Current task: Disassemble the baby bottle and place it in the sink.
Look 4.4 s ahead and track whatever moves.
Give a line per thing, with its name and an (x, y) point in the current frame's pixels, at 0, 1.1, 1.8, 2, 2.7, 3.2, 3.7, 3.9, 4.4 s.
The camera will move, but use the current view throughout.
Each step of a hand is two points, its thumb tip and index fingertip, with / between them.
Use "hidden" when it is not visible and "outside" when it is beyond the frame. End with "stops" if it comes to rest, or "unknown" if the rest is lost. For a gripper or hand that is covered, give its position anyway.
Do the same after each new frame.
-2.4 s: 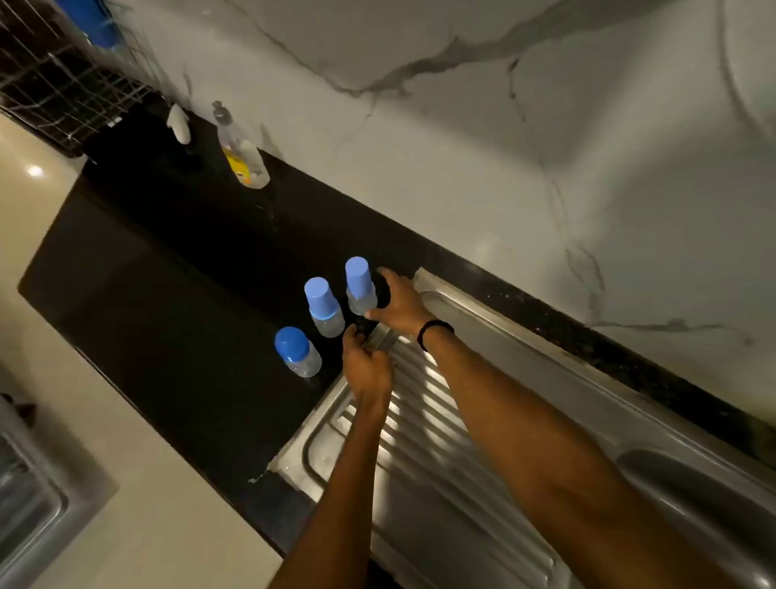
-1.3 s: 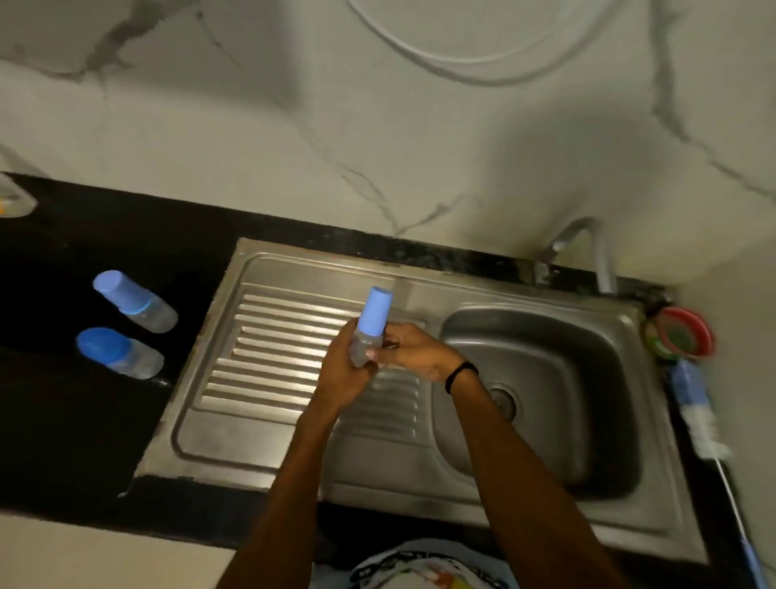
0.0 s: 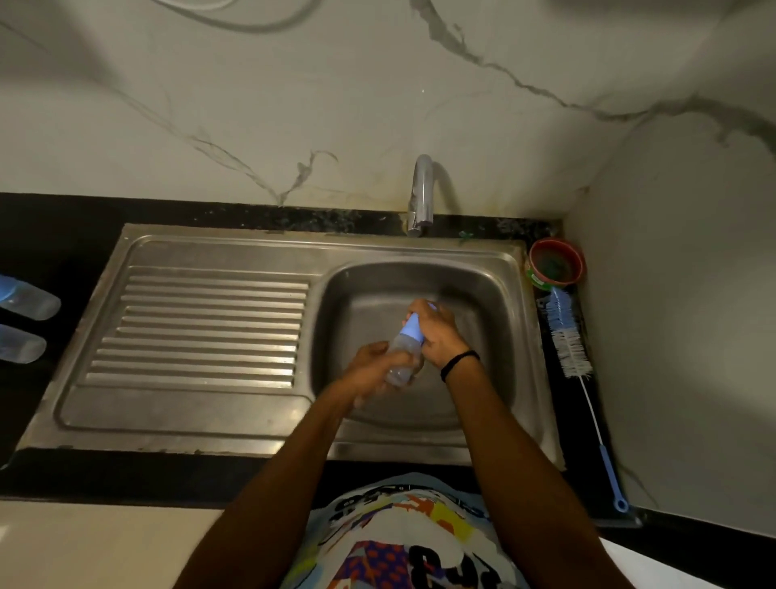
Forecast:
clear baby bottle body: (401, 363) (386, 371) (396, 364) (398, 361) (392, 370) (381, 375) (378, 351) (384, 349) (376, 349)
light blue bottle cap: (416, 324) (448, 331) (456, 331) stops
light blue screw ring: (410, 338) (389, 348) (400, 344) (404, 343) (406, 362) (403, 356) (402, 341) (408, 339) (406, 348)
left hand: (416, 361)/(406, 358) (405, 372)/(393, 363) (409, 369)/(393, 356) (411, 369)/(395, 352) (403, 380)/(386, 356) (392, 351)/(397, 370) (375, 340)/(383, 347) (371, 353)/(377, 354) (384, 349)/(383, 354)
right hand: (410, 313)/(411, 318) (442, 327)/(453, 324) (454, 339)/(464, 322) (450, 328)/(453, 327) (389, 340)/(399, 361) (393, 340)/(401, 359) (397, 329)/(398, 339) (402, 328)/(398, 330) (401, 345)/(403, 347)

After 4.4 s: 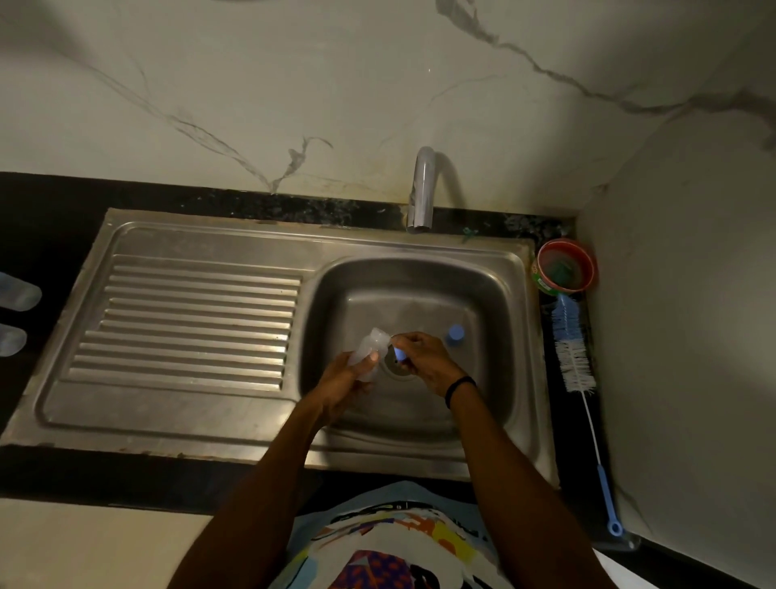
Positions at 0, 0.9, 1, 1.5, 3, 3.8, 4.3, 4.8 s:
clear baby bottle body: (369, 353) (354, 317) (354, 318) (374, 330) (405, 356) stops
light blue screw ring: (400, 353) (405, 346) (404, 346) (408, 348) (418, 349) (378, 329) (359, 346) (371, 351)
clear bottle nipple: hidden hidden hidden hidden hidden (392, 331) (373, 345) (374, 351)
left hand: (376, 355)/(376, 358) (379, 333)/(349, 319) (381, 336)/(349, 320) (389, 342)/(361, 334) (398, 346)/(382, 343) (378, 332)/(386, 333) (367, 345)/(366, 333) (375, 352)/(377, 333)
right hand: (394, 351)/(396, 352) (403, 340)/(408, 341) (403, 340)/(407, 341) (406, 342)/(411, 343) (417, 341)/(422, 342) (388, 335)/(390, 328) (370, 352)/(372, 339) (375, 359)/(378, 345)

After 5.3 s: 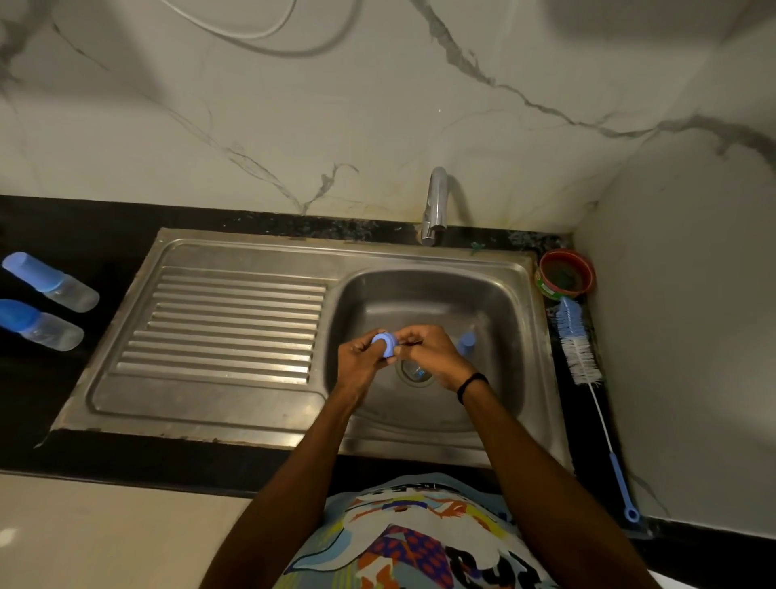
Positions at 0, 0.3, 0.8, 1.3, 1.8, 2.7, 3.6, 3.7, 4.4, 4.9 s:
light blue screw ring: (383, 345) (382, 351) (373, 370) (384, 379) (404, 383) stops
clear bottle nipple: (394, 342) (392, 333) (416, 351) hidden hidden hidden hidden hidden hidden hidden
clear baby bottle body: (78, 295) (78, 295) (78, 295) (78, 295) (78, 295) (78, 295) (76, 296) (76, 296) (180, 288) (339, 317)
light blue bottle cap: (29, 270) (29, 270) (29, 270) (29, 270) (29, 270) (29, 270) (29, 263) (34, 262) (125, 231) (296, 280)
sky blue screw ring: (52, 283) (52, 283) (52, 283) (52, 283) (52, 283) (52, 283) hidden hidden (138, 254) (323, 300)
left hand: (387, 345)/(389, 332) (396, 354)/(393, 336) (372, 372)/(381, 369) (385, 383)/(384, 381) (386, 382)/(371, 378) (273, 323)/(275, 314) (30, 268)/outside (30, 264)/(18, 247) (141, 221)/(142, 216) (310, 270)/(310, 272)
right hand: (389, 350)/(390, 341) (395, 333)/(394, 330) (413, 359)/(414, 358) (435, 392)/(434, 398) (431, 393)/(435, 389) (331, 337)/(326, 338) (57, 298)/(60, 278) (60, 298)/(64, 278) (133, 289)/(143, 278) (308, 330)/(329, 314)

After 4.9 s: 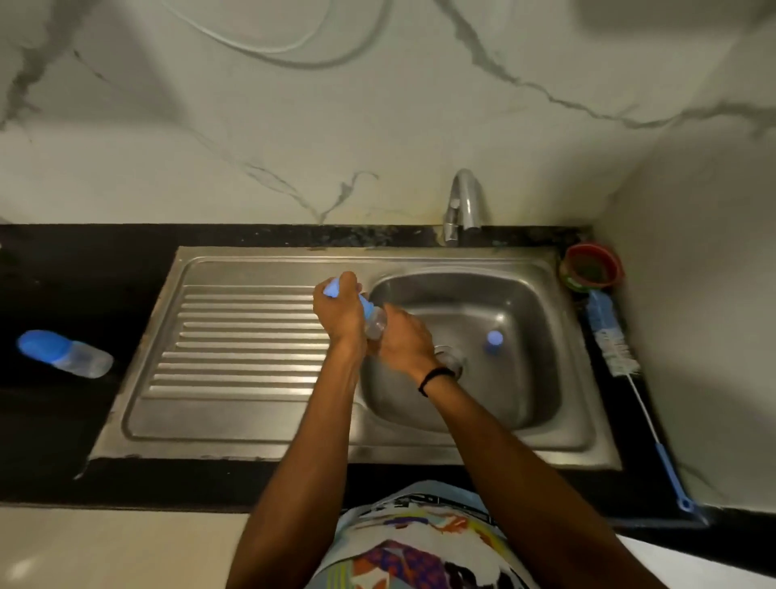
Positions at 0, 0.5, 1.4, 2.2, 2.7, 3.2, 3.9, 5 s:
clear baby bottle body: (378, 325) (447, 346) (474, 356) (442, 359) (432, 345) (437, 342) (428, 340) (466, 350)
light blue bottle cap: (338, 291) (411, 305) hidden (422, 384) stops
sky blue screw ring: (366, 310) (439, 332) (467, 339) (431, 338) (420, 333) (428, 332) (415, 333) (409, 341)
clear bottle nipple: hidden (433, 319) (460, 324) (423, 326) (409, 322) (416, 323) (399, 327) (393, 334)
left hand: (353, 281)/(353, 283) (425, 302)/(423, 303) (415, 386)/(395, 373) (423, 325)/(437, 328) (409, 314)/(422, 327) (435, 325)/(431, 328) (421, 315)/(416, 329) (407, 324)/(411, 343)
right hand: (354, 341)/(370, 323) (444, 365)/(452, 354) (453, 360)/(460, 356) (431, 367)/(435, 362) (431, 360)/(441, 337) (427, 360)/(439, 343) (429, 356)/(440, 329) (459, 363)/(480, 348)

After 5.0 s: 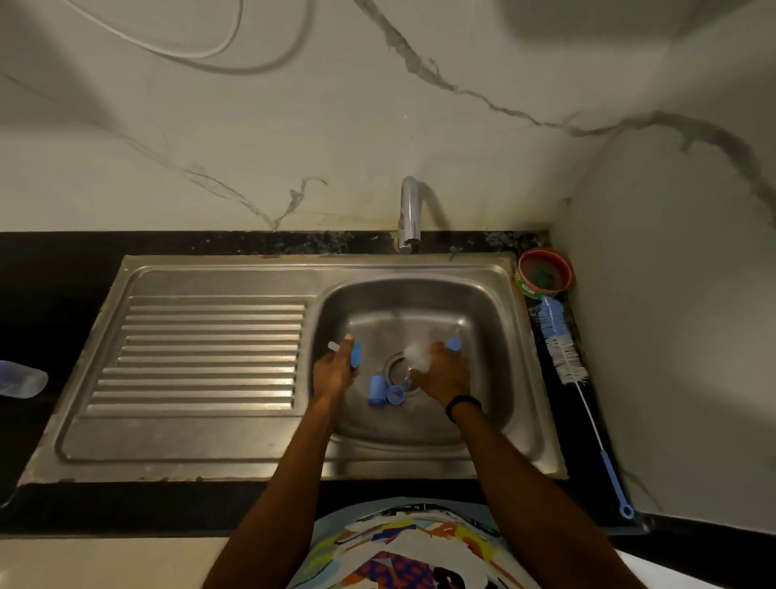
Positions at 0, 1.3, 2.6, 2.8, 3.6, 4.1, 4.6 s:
sky blue screw ring: (354, 353) (371, 378) (363, 367) (368, 366) (357, 361) stops
clear bottle nipple: (336, 347) (386, 373) hidden hidden hidden hidden hidden
left hand: (349, 337)/(355, 355) (389, 386)/(375, 367) (368, 367)/(356, 353) (367, 365)/(359, 351) (353, 370)/(351, 356) (305, 381)/(299, 372) (100, 391)/(73, 391)
right hand: (406, 374)/(429, 358) (383, 370)/(384, 373) (404, 352)/(401, 360) (397, 346)/(395, 346) (389, 362)/(384, 367) (349, 376)/(344, 385) (194, 373)/(187, 379)

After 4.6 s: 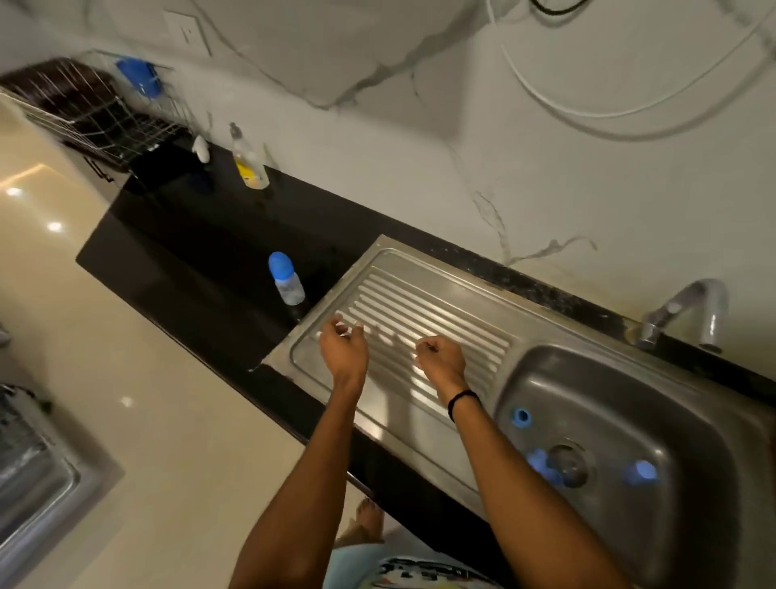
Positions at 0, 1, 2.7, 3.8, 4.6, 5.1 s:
clear baby bottle body: (291, 290) (390, 316) (542, 445) (560, 447) (561, 459) (518, 429)
dark blue domed cap: (280, 265) (408, 293) hidden hidden hidden hidden
light blue screw ring: hidden (393, 301) (580, 444) (600, 454) (603, 447) (600, 454)
left hand: (357, 326)/(340, 316) (398, 323)/(389, 291) (581, 457)/(565, 441) (600, 478)/(569, 458) (606, 460)/(587, 464) (545, 451)/(516, 433)
right hand: (419, 349)/(412, 351) (393, 263)/(400, 296) (621, 447)/(613, 467) (587, 423)/(579, 448) (588, 419)/(586, 438) (586, 449)/(590, 451)

